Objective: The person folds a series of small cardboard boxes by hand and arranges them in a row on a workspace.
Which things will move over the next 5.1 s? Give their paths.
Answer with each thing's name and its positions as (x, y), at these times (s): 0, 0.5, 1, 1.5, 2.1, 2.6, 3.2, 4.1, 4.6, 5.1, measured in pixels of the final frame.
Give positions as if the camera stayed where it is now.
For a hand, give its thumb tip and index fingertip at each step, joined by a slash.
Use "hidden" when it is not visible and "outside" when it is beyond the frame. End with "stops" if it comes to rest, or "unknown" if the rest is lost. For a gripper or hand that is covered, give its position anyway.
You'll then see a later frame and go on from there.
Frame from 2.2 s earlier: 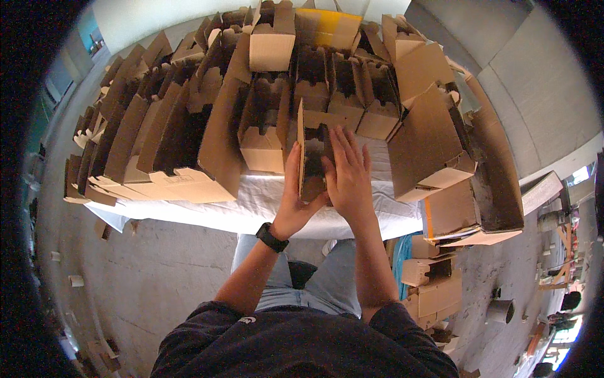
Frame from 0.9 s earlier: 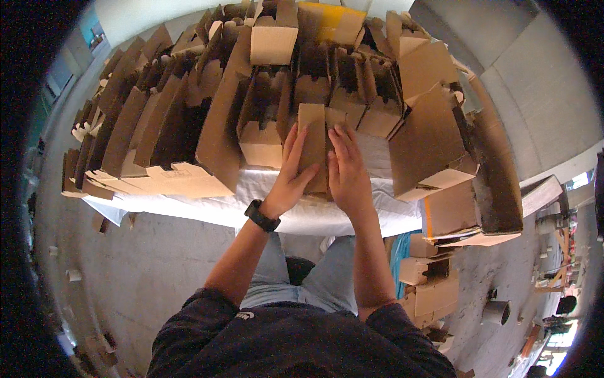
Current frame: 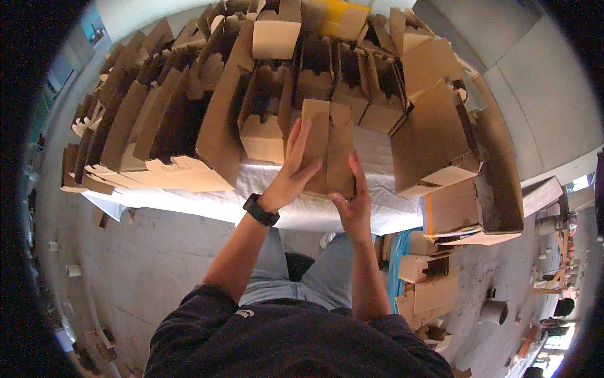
right hand: (327, 193)/(350, 157) (326, 188)/(352, 160) (335, 195)/(361, 161) (330, 199)/(358, 169) (331, 194)/(359, 171) (337, 202)/(351, 178) (328, 208)/(339, 184) (329, 208)/(353, 169) (341, 204)/(361, 173) (343, 199)/(356, 183)

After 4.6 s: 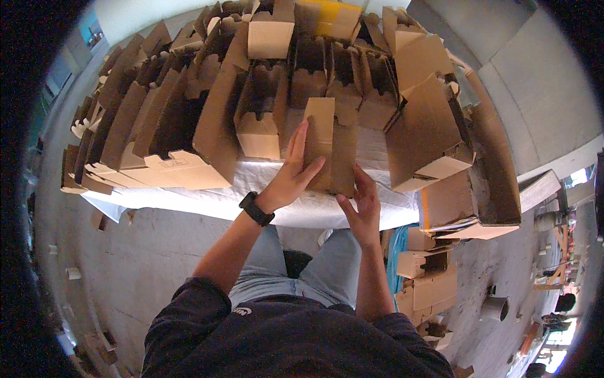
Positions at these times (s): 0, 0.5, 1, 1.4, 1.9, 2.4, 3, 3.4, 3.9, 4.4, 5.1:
left hand: (321, 162)/(305, 121) (318, 167)/(308, 124) (320, 163)/(307, 123) (320, 159)/(301, 120) (317, 159)/(301, 122) (313, 154)/(301, 122) (316, 160)/(303, 122) (318, 160)/(301, 123) (315, 160)/(299, 123) (320, 165)/(300, 126) (309, 166)/(294, 131)
right hand: (336, 198)/(355, 167) (338, 194)/(350, 177) (331, 199)/(343, 180) (325, 201)/(344, 170) (337, 199)/(345, 176) (322, 192)/(330, 174) (322, 187)/(341, 164) (315, 194)/(334, 175) (337, 191)/(340, 174) (328, 197)/(346, 176) (336, 193)/(349, 171)

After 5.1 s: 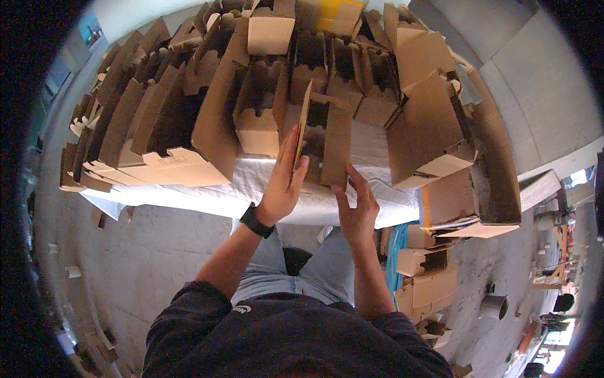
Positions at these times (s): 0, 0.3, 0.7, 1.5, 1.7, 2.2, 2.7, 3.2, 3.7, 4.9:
small brown cardboard box: (325, 142) (327, 142) (332, 141) (327, 144) (326, 144) (328, 144) (330, 149) (331, 152) stops
left hand: (310, 163)/(294, 127) (306, 160)/(298, 129) (306, 159)/(297, 128) (307, 163)/(291, 127) (308, 165)/(302, 130) (312, 178)/(309, 141) (315, 180)/(311, 143) (320, 195)/(317, 145) (326, 199)/(317, 152) (310, 180)/(314, 149)
right hand: (336, 190)/(349, 168) (324, 181)/(328, 160) (356, 171)/(358, 161) (352, 177)/(347, 168) (345, 178)/(346, 160) (339, 188)/(353, 168) (342, 202)/(348, 207) (360, 205)/(358, 191) (374, 178)/(369, 166) (361, 168)/(358, 138)

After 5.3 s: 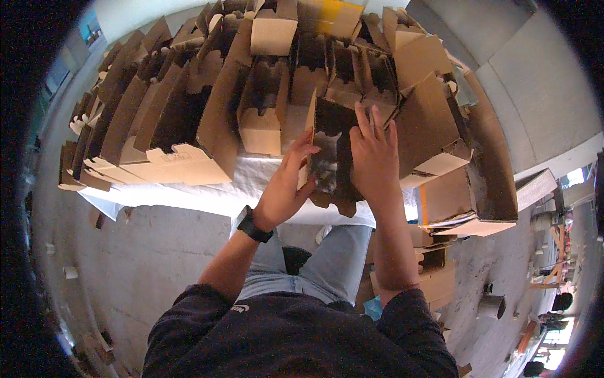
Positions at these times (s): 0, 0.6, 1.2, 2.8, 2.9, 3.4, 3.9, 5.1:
left hand: (312, 179)/(316, 147) (313, 182)/(321, 151) (313, 182)/(319, 150) (311, 180)/(319, 153) (311, 179)/(318, 153) (311, 180)/(319, 153) (312, 179)/(318, 151) (310, 162)/(310, 135)
right hand: (357, 148)/(357, 131) (345, 155)/(346, 141) (337, 144)/(334, 125) (343, 167)/(351, 158) (344, 167)/(349, 160) (349, 184)/(352, 166) (339, 227)/(356, 166) (347, 186)/(355, 156)

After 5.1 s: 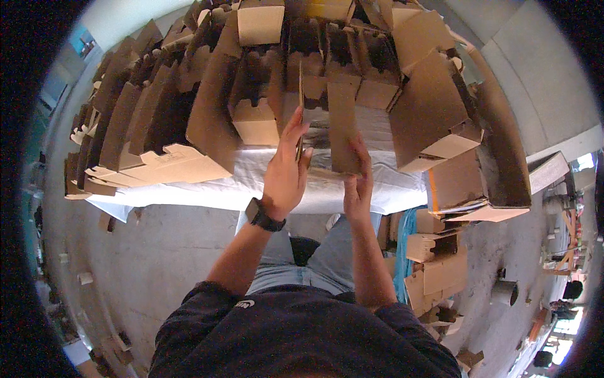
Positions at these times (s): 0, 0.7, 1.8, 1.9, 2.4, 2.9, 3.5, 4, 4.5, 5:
left hand: (307, 151)/(305, 122) (300, 146)/(301, 123) (324, 126)/(302, 90) (324, 126)/(300, 89) (323, 131)/(301, 90) (325, 127)/(294, 95) (320, 129)/(291, 98) (326, 132)/(301, 98) stops
right hand: (348, 174)/(356, 141) (342, 156)/(353, 140) (339, 162)/(348, 147) (339, 162)/(348, 148) (333, 172)/(349, 143) (348, 163)/(362, 137) (328, 173)/(354, 136) (330, 172)/(359, 121) (328, 172)/(358, 124) (338, 173)/(361, 130)

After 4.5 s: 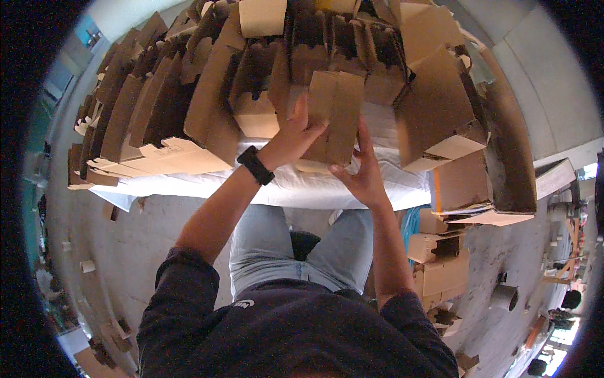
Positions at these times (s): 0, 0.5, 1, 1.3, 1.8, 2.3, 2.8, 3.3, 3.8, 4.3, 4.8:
left hand: (326, 127)/(306, 91) (324, 124)/(303, 95) (322, 126)/(310, 94) (323, 129)/(310, 96) (323, 129)/(309, 96) (320, 137)/(303, 100) (325, 127)/(309, 96) stops
right hand: (329, 168)/(361, 120) (338, 170)/(364, 126) (333, 166)/(358, 128) (329, 173)/(359, 132) (331, 175)/(359, 133) (332, 167)/(360, 129) (336, 162)/(361, 126) unknown

